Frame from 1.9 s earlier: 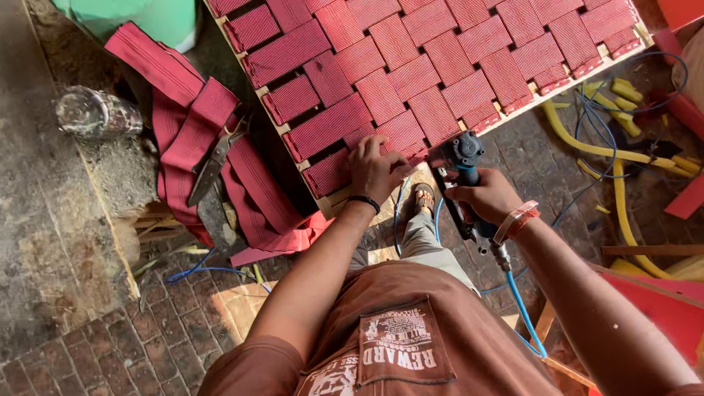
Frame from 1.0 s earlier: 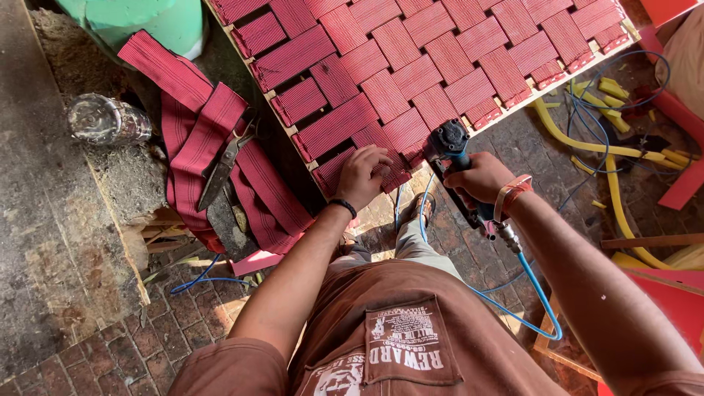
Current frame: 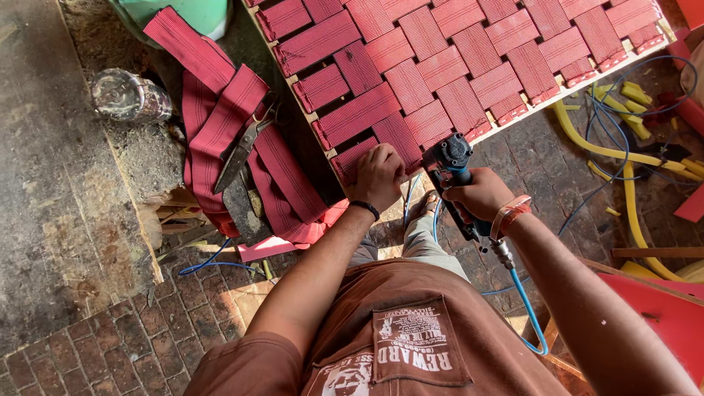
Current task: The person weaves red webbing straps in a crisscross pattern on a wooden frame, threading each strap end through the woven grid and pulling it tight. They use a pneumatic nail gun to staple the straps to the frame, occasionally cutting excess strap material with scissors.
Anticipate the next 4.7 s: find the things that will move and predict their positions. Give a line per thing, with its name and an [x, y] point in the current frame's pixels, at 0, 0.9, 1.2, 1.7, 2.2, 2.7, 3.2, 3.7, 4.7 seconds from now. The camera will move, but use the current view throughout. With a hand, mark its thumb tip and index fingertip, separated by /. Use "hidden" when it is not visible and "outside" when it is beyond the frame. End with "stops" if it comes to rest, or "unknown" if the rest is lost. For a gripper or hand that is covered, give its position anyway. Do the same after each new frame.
blue pneumatic staple gun: [456, 179] [433, 194] [458, 167] [454, 33] [462, 46] stops
red webbing strap: [224, 119] [224, 119] [224, 119] [224, 119] [224, 119] [222, 171] [328, 153] [390, 172] [398, 201]
left hand: [396, 172]/[398, 172] [370, 165]/[388, 152] [370, 166]/[386, 151] [359, 155]/[367, 147] [235, 161]/[220, 159] [219, 169]/[211, 170] [350, 192]/[356, 186] [411, 213]/[403, 209] [358, 148]/[365, 145]
right hand: [446, 194]/[446, 193] [428, 208]/[430, 206] [446, 185]/[449, 177] [455, 59]/[441, 30] [340, 117]/[331, 107] [318, 169]/[314, 164] [357, 165]/[356, 154] [404, 170]/[395, 146] [394, 181]/[396, 177]

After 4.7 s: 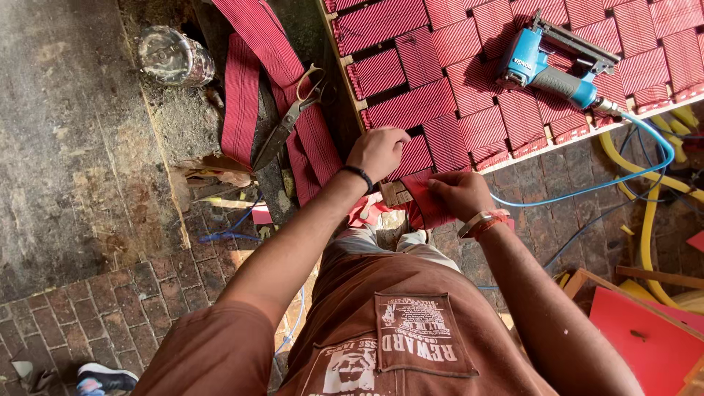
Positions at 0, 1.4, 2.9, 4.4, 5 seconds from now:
red webbing strap: [427, 200] [416, 188] [346, 32] [389, 49] [394, 43]
left hand: [400, 143]/[408, 141] [413, 135]/[407, 126] outside [382, 28]/[376, 31] outside
right hand: [432, 184]/[432, 179] [416, 186]/[421, 165] [363, 96]/[364, 58] [381, 67]/[392, 50] [424, 52]/[419, 47]

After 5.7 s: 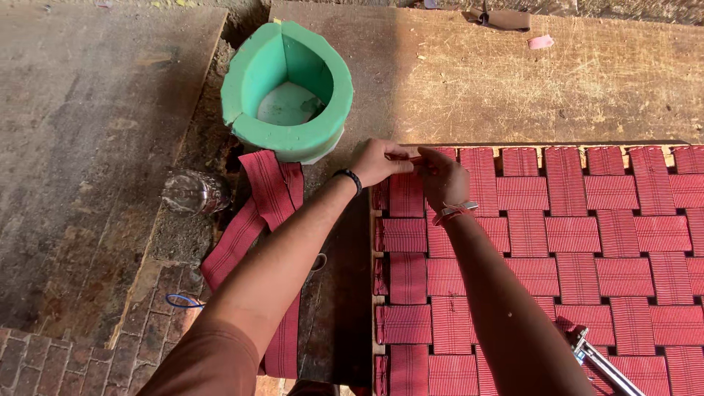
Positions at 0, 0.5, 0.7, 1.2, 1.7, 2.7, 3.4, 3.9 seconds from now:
blue pneumatic staple gun: [594, 366] [594, 366] [581, 385] [524, 297] [394, 140] [363, 133] [406, 146] [406, 149]
red webbing strap: [407, 259] [408, 272] [410, 279] [413, 280] stops
left hand: [410, 169]/[405, 157] [401, 158]/[399, 159] [404, 157]/[401, 159] [411, 153]/[411, 154] [413, 156]/[410, 153] [386, 144]/[392, 144] [383, 147]/[388, 147] [383, 148]/[388, 148]
right hand: [417, 168]/[416, 154] [486, 253]/[491, 243] outside [514, 328]/[532, 324] [438, 184]/[441, 186] [419, 187]/[420, 191] [447, 195]/[451, 200] [441, 195]/[446, 201]

